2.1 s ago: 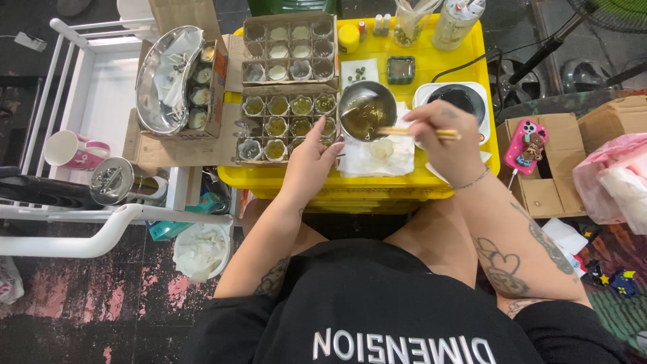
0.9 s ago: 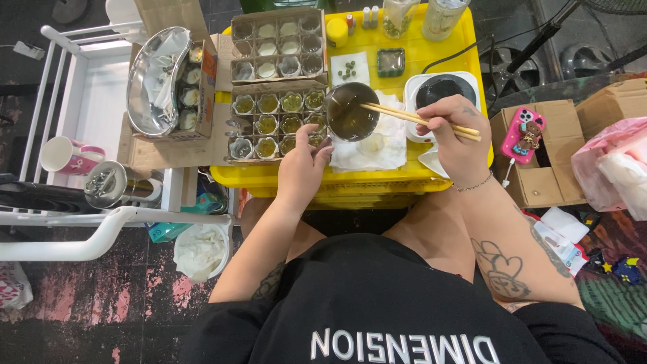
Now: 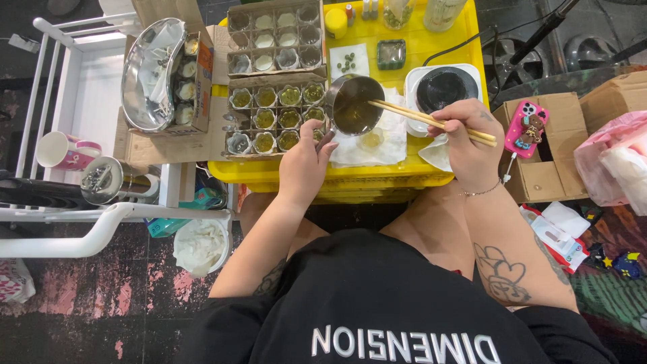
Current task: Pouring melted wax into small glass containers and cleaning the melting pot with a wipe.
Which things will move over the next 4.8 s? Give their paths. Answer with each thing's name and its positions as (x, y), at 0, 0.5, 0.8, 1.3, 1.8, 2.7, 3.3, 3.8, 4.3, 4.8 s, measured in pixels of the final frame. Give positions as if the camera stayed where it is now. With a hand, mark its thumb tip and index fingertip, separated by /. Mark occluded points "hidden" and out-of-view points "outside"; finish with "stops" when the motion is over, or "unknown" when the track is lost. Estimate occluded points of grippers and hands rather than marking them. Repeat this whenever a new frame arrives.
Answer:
steel saucepan with brown handle: (355, 104) (357, 102) (357, 101) (356, 101) (363, 103) (450, 74) (460, 75) (455, 76) stops
pair of wooden chopsticks: (433, 121) (436, 121) (436, 120) (437, 122) (464, 151) (435, 164) (438, 161) (437, 157) (410, 133) (399, 127)
left hand: (334, 143)/(317, 124) (335, 142)/(320, 123) (336, 142)/(320, 123) (333, 141)/(315, 123) (332, 130)/(319, 118) (406, 90)/(395, 70) (417, 72)/(411, 65) (372, 87)/(364, 63) (382, 155)/(357, 122) (381, 150)/(360, 130)
right hand: (446, 121)/(438, 117) (451, 121)/(442, 117) (452, 120)/(443, 116) (458, 121)/(446, 117) (514, 159)/(492, 146) (448, 172)/(442, 164) (455, 169)/(448, 162) (460, 163)/(451, 154) (400, 126)/(405, 120) (387, 115)/(391, 115)

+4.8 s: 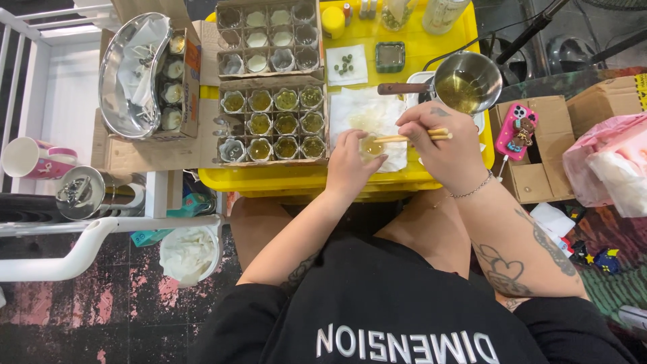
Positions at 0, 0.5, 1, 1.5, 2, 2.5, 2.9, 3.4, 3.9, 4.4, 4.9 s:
pair of wooden chopsticks: (412, 136) (419, 141) (417, 146) (416, 146) (423, 136) (395, 148) (400, 139) (403, 140) (416, 139) (418, 141) (412, 145)
right hand: (401, 125)/(404, 124) (409, 124)/(413, 130) (410, 127)/(413, 134) (409, 124)/(413, 132) (420, 108)/(422, 120) (384, 133)/(390, 135) (388, 125)/(395, 127) (389, 134)/(395, 130) (404, 133)/(409, 127) (405, 130)/(410, 129) (401, 136)/(408, 136)

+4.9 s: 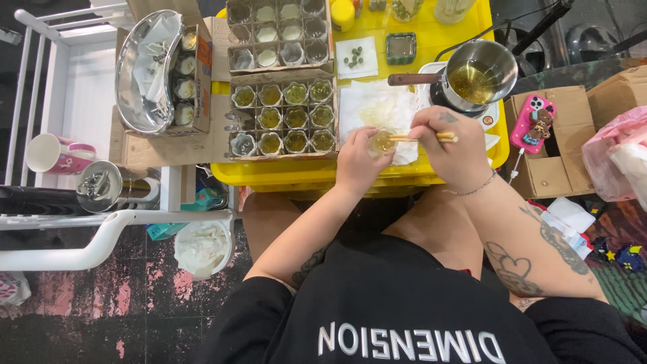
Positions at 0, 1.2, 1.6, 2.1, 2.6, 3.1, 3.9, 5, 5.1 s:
pair of wooden chopsticks: (422, 138) (411, 144) (409, 142) (412, 140) (435, 152) (455, 158) (479, 159) (483, 165) (486, 164)
small scalloped glass cup: (381, 142) (382, 142) (381, 142) (381, 141) (381, 143) (382, 141) (382, 143) (238, 126) (235, 124)
left hand: (391, 152)/(374, 130) (391, 152)/(375, 132) (391, 153)/(374, 131) (391, 153)/(374, 132) (392, 150)/(373, 130) (392, 150)/(373, 131) (392, 153)/(374, 136) (254, 134)/(229, 127) (251, 132)/(225, 122)
right hand: (410, 129)/(417, 129) (397, 134)/(403, 131) (393, 133)/(397, 130) (394, 137)/(395, 127) (429, 141)/(430, 139) (466, 154)/(458, 150) (516, 159)/(507, 150) (513, 171)/(504, 159) (518, 170)/(508, 159)

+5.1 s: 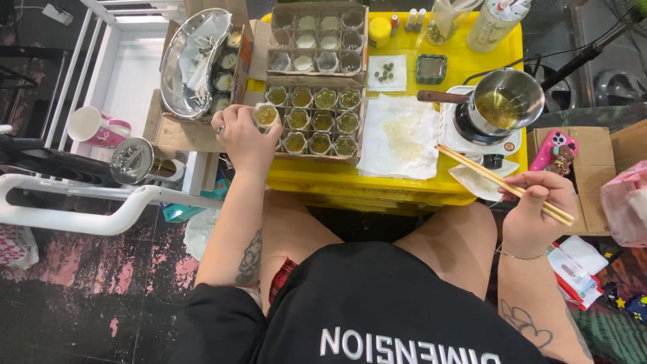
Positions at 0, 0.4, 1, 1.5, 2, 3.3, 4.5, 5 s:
steel saucepan with brown handle: (505, 102) (505, 102) (505, 102) (505, 102) (505, 102) (505, 102) (509, 101) (439, 80)
pair of wooden chopsticks: (505, 184) (507, 186) (499, 185) (507, 186) (509, 192) (520, 195) (526, 207) (527, 205)
small scalloped glass cup: (271, 136) (271, 136) (271, 136) (271, 136) (274, 138) (399, 155) (409, 151) (409, 151)
left hand: (277, 125)/(255, 113) (281, 124)/(258, 113) (281, 125)/(260, 120) (278, 150)/(248, 138) (281, 153)/(255, 133) (399, 171)/(389, 149) (458, 85)/(461, 108) (378, 99)/(391, 106)
right hand: (538, 193)/(528, 182) (539, 194)/(531, 182) (534, 193)/(524, 181) (549, 199)/(536, 182) (555, 205)/(538, 190) (572, 215)/(549, 197) (591, 234)/(566, 213) (598, 235)/(571, 214)

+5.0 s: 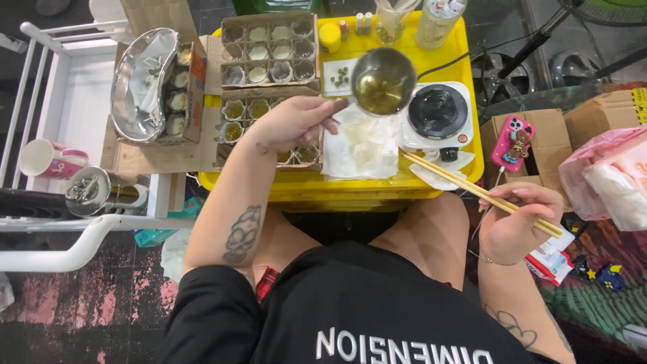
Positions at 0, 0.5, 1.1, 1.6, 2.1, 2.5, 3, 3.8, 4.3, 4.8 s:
steel saucepan with brown handle: (383, 82) (341, 111) (350, 120) (352, 119) stops
pair of wooden chopsticks: (482, 193) (473, 187) (472, 187) (470, 186) (470, 188) (469, 188) (420, 152) (389, 148) (400, 136) (396, 154)
left hand: (330, 106)/(345, 110) (302, 148)/(312, 136) (314, 156)/(320, 139) (316, 159)/(320, 138) (317, 158)/(319, 137) (319, 157)/(322, 134) (314, 149)/(321, 135) (320, 152)/(328, 139) stops
right hand: (545, 215)/(523, 196) (536, 209)/(514, 188) (536, 209)/(513, 189) (533, 209)/(510, 189) (532, 209)/(510, 191) (531, 209)/(508, 191) (439, 161)/(427, 149) (383, 148)/(387, 144) (394, 140)/(397, 137) (388, 155)/(394, 154)

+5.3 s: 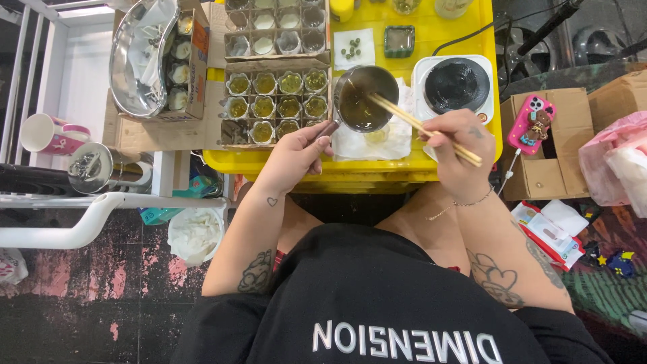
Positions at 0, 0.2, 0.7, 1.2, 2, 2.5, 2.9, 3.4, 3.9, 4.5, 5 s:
steel saucepan with brown handle: (366, 98) (366, 99) (366, 99) (367, 95) (365, 94) (362, 79) (423, 49) (470, 64) (469, 71) stops
pair of wooden chopsticks: (426, 128) (431, 129) (436, 131) (440, 131) (442, 133) (471, 148) (461, 179) (456, 177) (455, 176) (454, 173) (435, 162)
left hand: (326, 139)/(332, 122) (327, 142)/(331, 121) (329, 144)/(332, 119) (330, 143)/(331, 114) (328, 141)/(330, 117) (317, 113)/(331, 118) (357, 71)/(371, 78) (406, 58)/(412, 77) (411, 55)/(418, 79) (356, 76)/(350, 62) (381, 159)/(361, 121)
right hand: (425, 133)/(428, 127) (438, 132)/(438, 126) (446, 139)/(442, 130) (453, 141)/(446, 129) (461, 144)/(450, 130) (528, 174)/(502, 148) (512, 199)/(489, 174) (494, 201)/(476, 176) (495, 204)/(476, 178) (499, 195)/(477, 172) (454, 166)/(443, 154)

